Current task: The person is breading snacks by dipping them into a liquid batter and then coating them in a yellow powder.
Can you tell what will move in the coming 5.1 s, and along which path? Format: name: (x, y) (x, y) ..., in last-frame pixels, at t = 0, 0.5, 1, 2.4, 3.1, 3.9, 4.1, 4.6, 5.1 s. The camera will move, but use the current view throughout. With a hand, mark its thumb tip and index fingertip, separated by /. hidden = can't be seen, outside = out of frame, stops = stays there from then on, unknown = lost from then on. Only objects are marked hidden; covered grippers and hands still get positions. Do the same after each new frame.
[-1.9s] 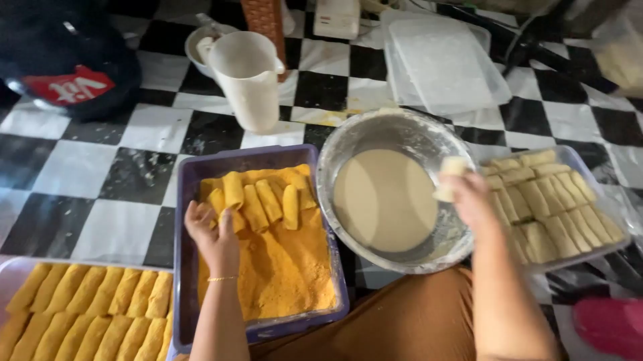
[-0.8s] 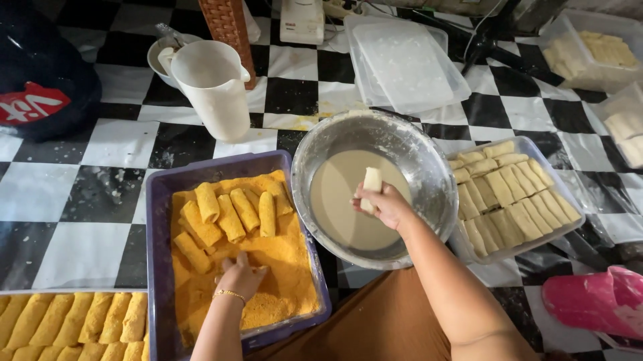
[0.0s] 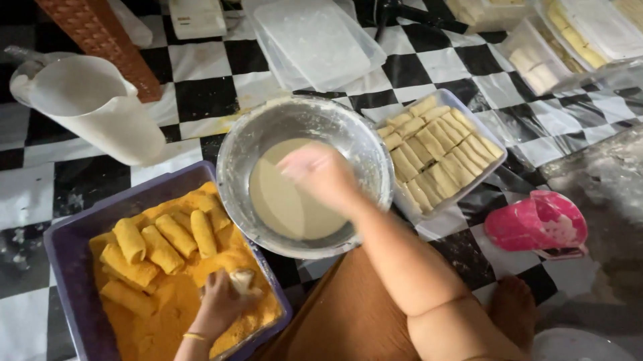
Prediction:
snack roll: (241, 281) (221, 292) (228, 297) (150, 334) stops
snack roll: hidden hidden (426, 155) (327, 175) (255, 217) (234, 285) (234, 285) (219, 304) (203, 323)
left hand: (252, 295)/(234, 284) (192, 277)/(190, 279) (238, 313)/(223, 300) (256, 290)/(248, 257) (227, 289)/(226, 278) (217, 271)/(207, 272) (210, 269)/(214, 266) (244, 306)/(231, 290) (197, 320)/(196, 329)
right hand: (295, 172)/(288, 169) (404, 169)/(408, 163) (426, 157)/(425, 159) (314, 166)/(311, 169) (258, 233)/(240, 208) (403, 140)/(402, 143) (406, 142)/(399, 144) (403, 143)/(396, 142) (327, 162)/(328, 150)

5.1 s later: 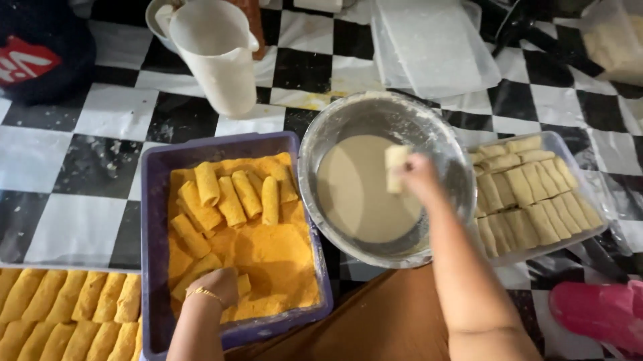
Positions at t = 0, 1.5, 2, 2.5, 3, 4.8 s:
snack roll: (241, 286) (216, 286) stops
snack roll: (396, 168) (289, 265) (282, 263) (281, 277) (297, 257) hidden
snack roll: hidden hidden hidden hidden (431, 156) (288, 234)
left hand: (237, 281)/(232, 288) (279, 234)/(290, 242) (287, 249)/(276, 244) (292, 267)/(282, 241) (287, 277)/(288, 250) (290, 250)/(273, 231)
right hand: (400, 173)/(404, 161) (301, 250)/(291, 240) (496, 181)/(499, 175) (485, 186)/(497, 181) (428, 158)/(436, 150) (486, 147)/(488, 142)

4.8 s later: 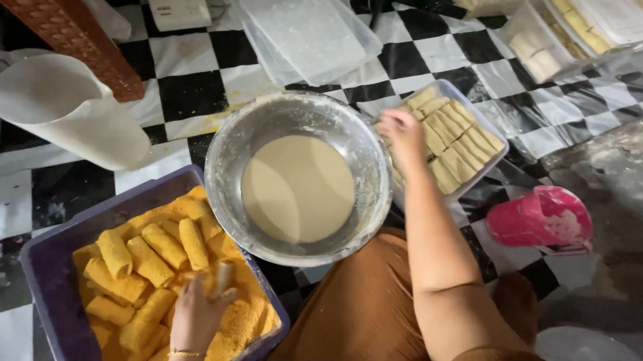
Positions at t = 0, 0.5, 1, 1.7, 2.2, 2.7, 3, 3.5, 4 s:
snack roll: (223, 278) (237, 292) (235, 286) (151, 251) (158, 225) stops
snack roll: hidden hidden (403, 132) (304, 182) (291, 188) (225, 306) (237, 278) (228, 289) (229, 284)
left hand: (230, 293)/(207, 280) (212, 271)/(216, 271) (240, 304)/(230, 282) (139, 281)/(119, 272) (236, 296)/(207, 281) (211, 272)/(218, 287) (248, 297)/(234, 286) (211, 276)/(193, 284) (236, 300)/(220, 286)
right hand: (381, 125)/(382, 119) (394, 160)/(396, 152) (412, 118)/(418, 116) (299, 172)/(301, 170) (278, 185)/(274, 181) (231, 296)/(220, 294) (276, 199)/(271, 194) (410, 187)/(405, 185) (408, 186)/(414, 183)

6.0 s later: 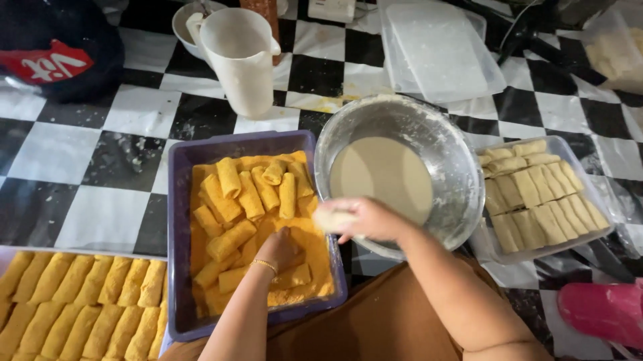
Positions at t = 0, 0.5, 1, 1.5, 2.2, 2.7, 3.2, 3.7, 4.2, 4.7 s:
snack roll: (334, 218) (290, 231) (301, 247) (294, 231) (265, 245) (241, 257) stops
snack roll: hidden hidden hidden (509, 216) (393, 183) (388, 184) (314, 240) (296, 227) (305, 243) (310, 245)
left hand: (292, 252)/(289, 247) (294, 249)/(292, 235) (296, 230)/(289, 236) (296, 253)/(285, 240) (276, 248)/(266, 235) (302, 252)/(294, 228) (295, 234)/(303, 239) (301, 245)/(287, 232) (302, 232)/(297, 225) (304, 262)/(304, 240)
right hand: (341, 226)/(329, 201) (443, 162)/(443, 158) (490, 224)/(482, 226) (523, 204)/(515, 210) (391, 185)/(394, 176) (377, 178)/(375, 179) (321, 235)/(314, 230) (474, 176)/(478, 173) (486, 205)/(488, 220) (480, 195)/(484, 201)

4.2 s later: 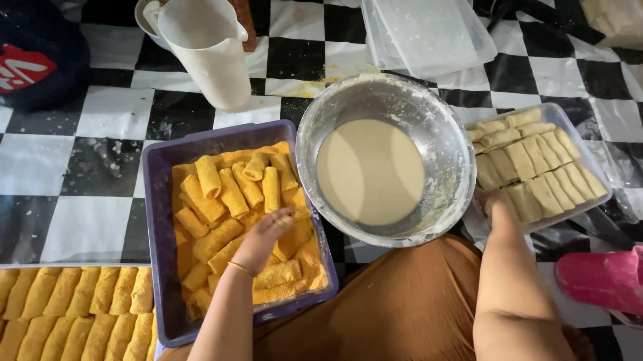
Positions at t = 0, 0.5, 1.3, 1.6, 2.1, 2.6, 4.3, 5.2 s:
snack roll: (277, 274) (277, 274) (294, 270) (284, 271) (191, 271) (199, 262) stops
snack roll: (295, 236) (302, 236) (202, 224) stops
snack roll: hidden hidden (482, 141) (383, 159) (390, 161) (377, 153) (299, 232) (241, 179)
snack roll: hidden hidden hidden hidden hidden hidden (501, 165) (384, 167)
left hand: (291, 226)/(287, 218) (296, 255)/(296, 232) (293, 294)/(288, 259) (273, 287)/(278, 265) (258, 248)/(243, 230) (294, 260)/(289, 247) (293, 245)/(295, 226) (299, 244)/(290, 227)
right hand: (482, 182)/(485, 197) (475, 172)/(480, 178) (480, 146)/(478, 130) (390, 170)/(387, 158) (373, 150)/(376, 151) (367, 155)/(369, 138) (507, 161)/(507, 154) (371, 153)/(369, 150)

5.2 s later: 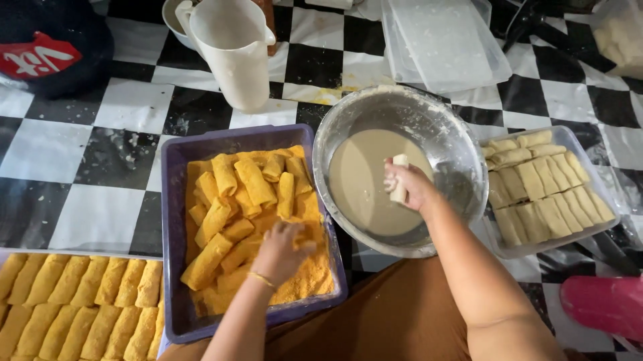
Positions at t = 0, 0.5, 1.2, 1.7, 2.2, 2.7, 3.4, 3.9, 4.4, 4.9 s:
snack roll: (399, 178) (329, 219) (292, 223) (304, 240) (294, 231) (300, 247) (311, 254) (303, 244) stops
left hand: (309, 248)/(301, 231) (293, 251)/(289, 247) (301, 244)/(286, 231) (284, 215)/(285, 219) (297, 248)/(286, 231) (277, 251)/(275, 262) (319, 264)/(311, 245) (275, 240)/(277, 230) (278, 280)/(271, 282) (226, 256)/(215, 240)
right hand: (387, 164)/(384, 161) (341, 228)/(321, 204) (397, 187)/(394, 181) (399, 192)/(398, 187) (399, 209)/(397, 203) (406, 201)/(402, 198) (404, 203)/(400, 199) (402, 205)/(398, 200) (396, 205)/(392, 200) (397, 209)/(393, 202)

